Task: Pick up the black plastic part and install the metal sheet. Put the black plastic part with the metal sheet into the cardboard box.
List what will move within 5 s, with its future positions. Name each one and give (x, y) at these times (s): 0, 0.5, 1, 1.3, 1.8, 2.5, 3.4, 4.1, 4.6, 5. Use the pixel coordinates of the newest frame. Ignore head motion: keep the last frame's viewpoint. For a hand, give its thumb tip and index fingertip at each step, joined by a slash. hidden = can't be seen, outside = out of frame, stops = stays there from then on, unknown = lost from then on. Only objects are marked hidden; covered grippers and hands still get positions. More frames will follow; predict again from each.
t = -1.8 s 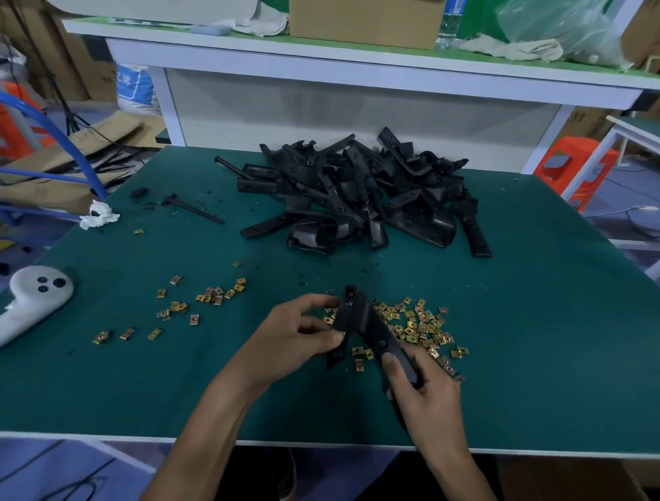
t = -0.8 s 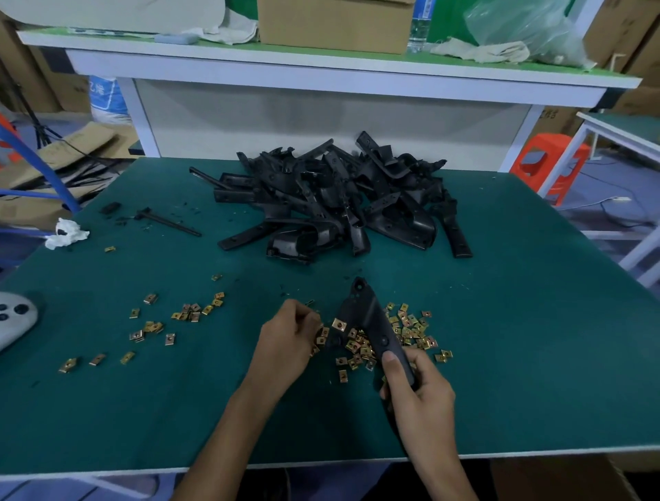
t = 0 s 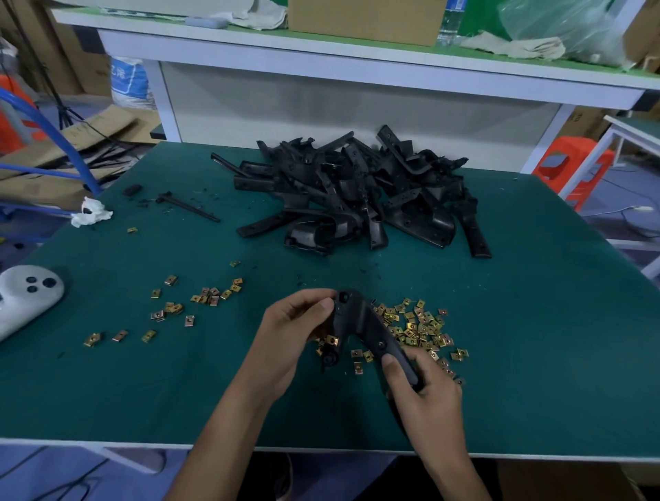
black L-shaped plastic part: (373, 333) (376, 333) (374, 335) (388, 329) hidden hidden hidden hidden hidden hidden
black L-shaped plastic part: hidden hidden hidden hidden hidden hidden (445, 236) (481, 272) (487, 277) (496, 297)
small brass metal clip: (332, 340) (334, 339) (332, 341) (344, 329) hidden hidden hidden hidden hidden hidden
small brass metal clip: (333, 303) (335, 307) (344, 313) (355, 300) hidden hidden hidden hidden hidden hidden
right hand: (390, 362)/(387, 357) (389, 362)/(387, 360) (384, 362)/(383, 362) (403, 358)/(393, 356) unknown

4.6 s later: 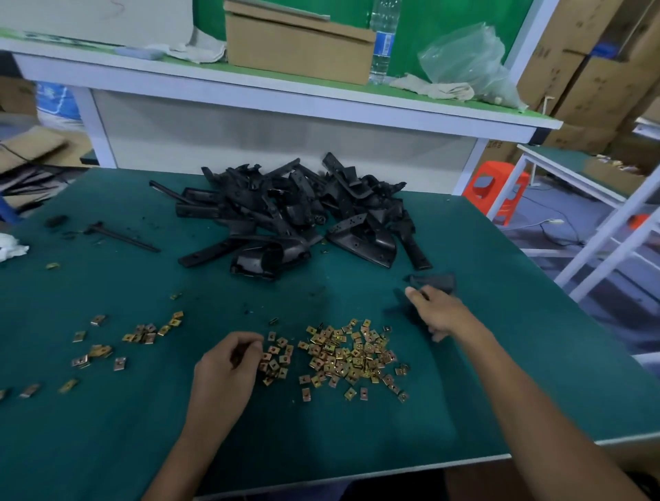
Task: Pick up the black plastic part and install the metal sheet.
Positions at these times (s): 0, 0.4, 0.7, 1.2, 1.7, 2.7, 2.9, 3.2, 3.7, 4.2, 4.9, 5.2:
black L-shaped plastic part: (425, 292) (430, 312) (379, 341) (347, 338) (335, 352) (327, 352) (324, 355) (323, 358) (347, 342) (323, 357) (316, 362) (314, 363)
small brass metal clip: hidden hidden hidden hidden (277, 345) (284, 357) (286, 363) (290, 369) (317, 338) (284, 369) (278, 380) (275, 385)
left hand: (257, 342)/(265, 340) (270, 340)/(277, 335) (306, 326)/(315, 313) (277, 331)/(288, 323) (272, 354)/(280, 341) (282, 362)/(285, 351) (283, 365)/(285, 348) (287, 370)/(290, 348) (314, 393)/(308, 382) (263, 347)/(265, 347) (265, 354)/(269, 342) (264, 353)/(267, 343)
right hand: (408, 289)/(418, 300) (425, 324)/(427, 318) (372, 365)/(372, 342) (353, 360)/(356, 332) (343, 372)/(343, 370) (342, 378)/(347, 356) (339, 381)/(345, 357) (336, 382)/(340, 358) (358, 368)/(363, 350) (339, 385)/(340, 359) (332, 387)/(334, 363) (331, 389)/(332, 364)

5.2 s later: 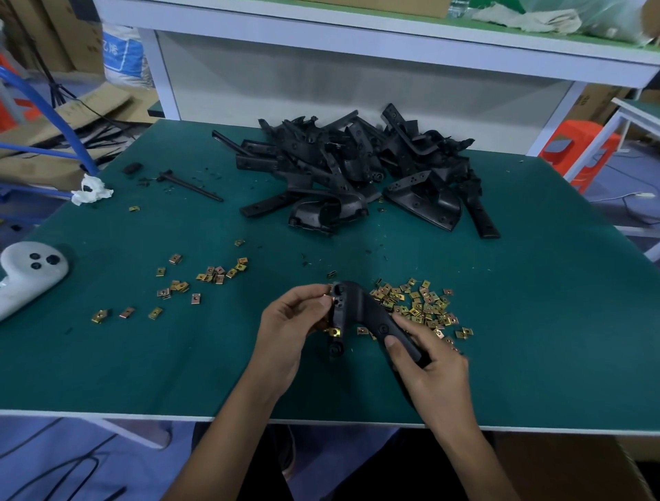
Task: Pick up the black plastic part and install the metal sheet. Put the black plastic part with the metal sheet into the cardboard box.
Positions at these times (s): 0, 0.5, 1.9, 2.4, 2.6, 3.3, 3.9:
black L-shaped plastic part: (375, 316) (379, 315) hidden outside hidden hidden hidden
black L-shaped plastic part: (476, 207) (476, 207) (476, 207) (476, 207) (476, 207) (477, 199) (518, 247)
left hand: (329, 301)/(331, 292) (346, 307)/(332, 292) unknown

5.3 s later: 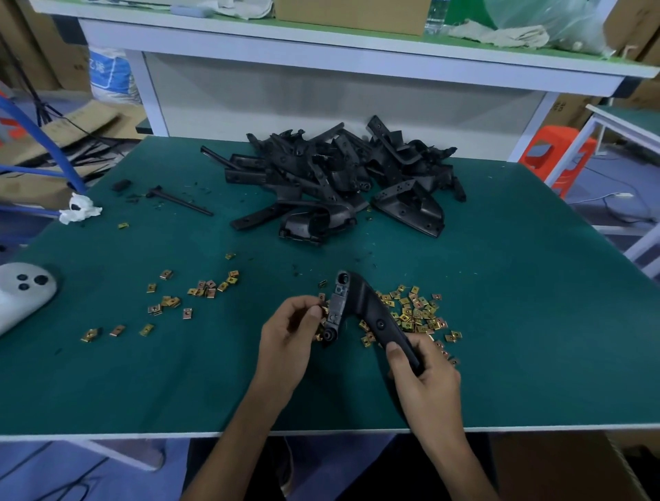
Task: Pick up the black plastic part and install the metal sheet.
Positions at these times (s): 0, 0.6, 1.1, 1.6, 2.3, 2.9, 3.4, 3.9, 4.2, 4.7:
black L-shaped plastic part: (372, 309) (375, 309) (368, 311) (375, 306) (394, 297) (377, 305) (357, 323) (357, 323) (355, 323) (351, 325)
small brass metal clip: (323, 309) (326, 311) (324, 309) (331, 313) (352, 295) (335, 311) (319, 335) (319, 334) (318, 334) (313, 336)
left hand: (315, 309)/(321, 305) (317, 311)/(324, 307) (324, 315)/(327, 306) (338, 320)/(330, 311) (318, 296)/(320, 290) (296, 297)/(303, 300) (306, 305)/(309, 297) stops
right hand: (389, 347)/(389, 349) (395, 348)/(392, 346) (383, 348)/(385, 345) (390, 345)/(390, 338) (404, 336)/(402, 340) (395, 345)/(392, 344) (381, 352)/(379, 352) (383, 352)/(380, 348) (379, 352)/(377, 347) (372, 354)/(375, 358)

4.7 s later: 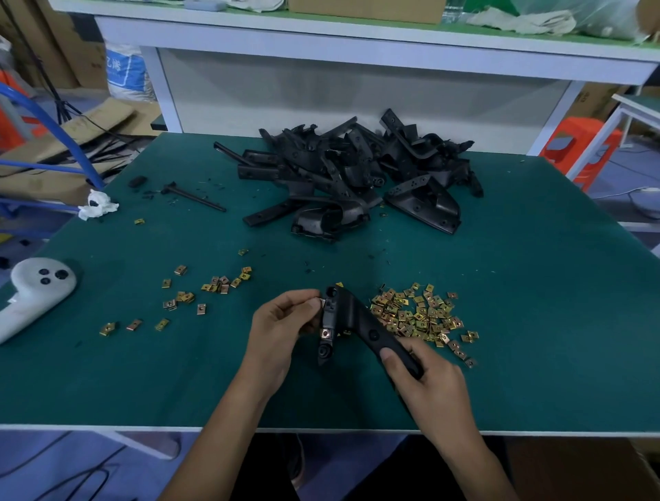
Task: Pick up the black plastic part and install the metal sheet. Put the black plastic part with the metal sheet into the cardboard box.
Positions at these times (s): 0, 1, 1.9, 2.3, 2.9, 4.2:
black L-shaped plastic part: (364, 323) (369, 321) (390, 306) hidden hidden hidden
black L-shaped plastic part: (416, 205) (416, 205) (416, 205) (416, 205) (416, 205) (426, 233)
small brass metal clip: (326, 334) hidden (344, 308) hidden hidden hidden
small brass metal clip: (322, 302) (327, 302) (354, 281) hidden hidden hidden
left hand: (316, 303)/(320, 298) (336, 308)/(322, 291) (315, 301)/(324, 303) unknown
right hand: (386, 354)/(388, 357) (385, 359)/(389, 356) (408, 347)/(401, 345) unknown

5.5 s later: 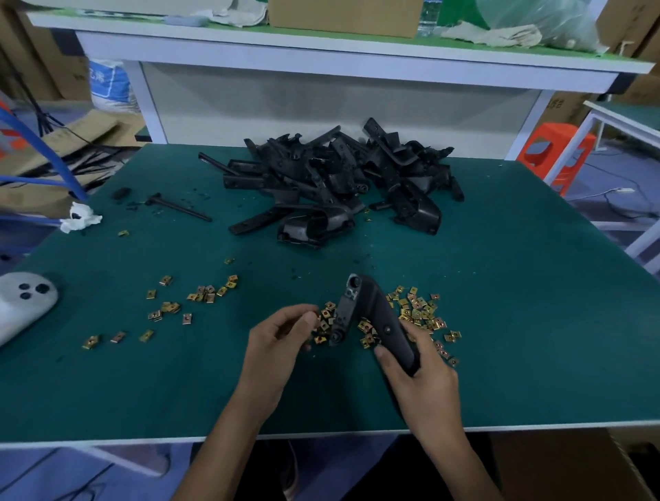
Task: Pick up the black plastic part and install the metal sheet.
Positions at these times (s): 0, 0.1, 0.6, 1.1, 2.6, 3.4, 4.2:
small brass metal clip: (316, 315) (322, 314) (329, 320) (333, 328) hidden (214, 301) (214, 301)
left hand: (314, 317)/(320, 309) (318, 315)/(328, 313) (329, 321)/(335, 334) (334, 331)/(332, 347) (261, 298)/(260, 287) (321, 310)/(326, 305) (317, 313)/(325, 302)
right hand: (377, 352)/(396, 326) (378, 353)/(391, 327) (374, 355)/(388, 320) (378, 358)/(379, 324) (386, 346)/(394, 320) (383, 349)/(389, 322) (380, 352)/(387, 321)

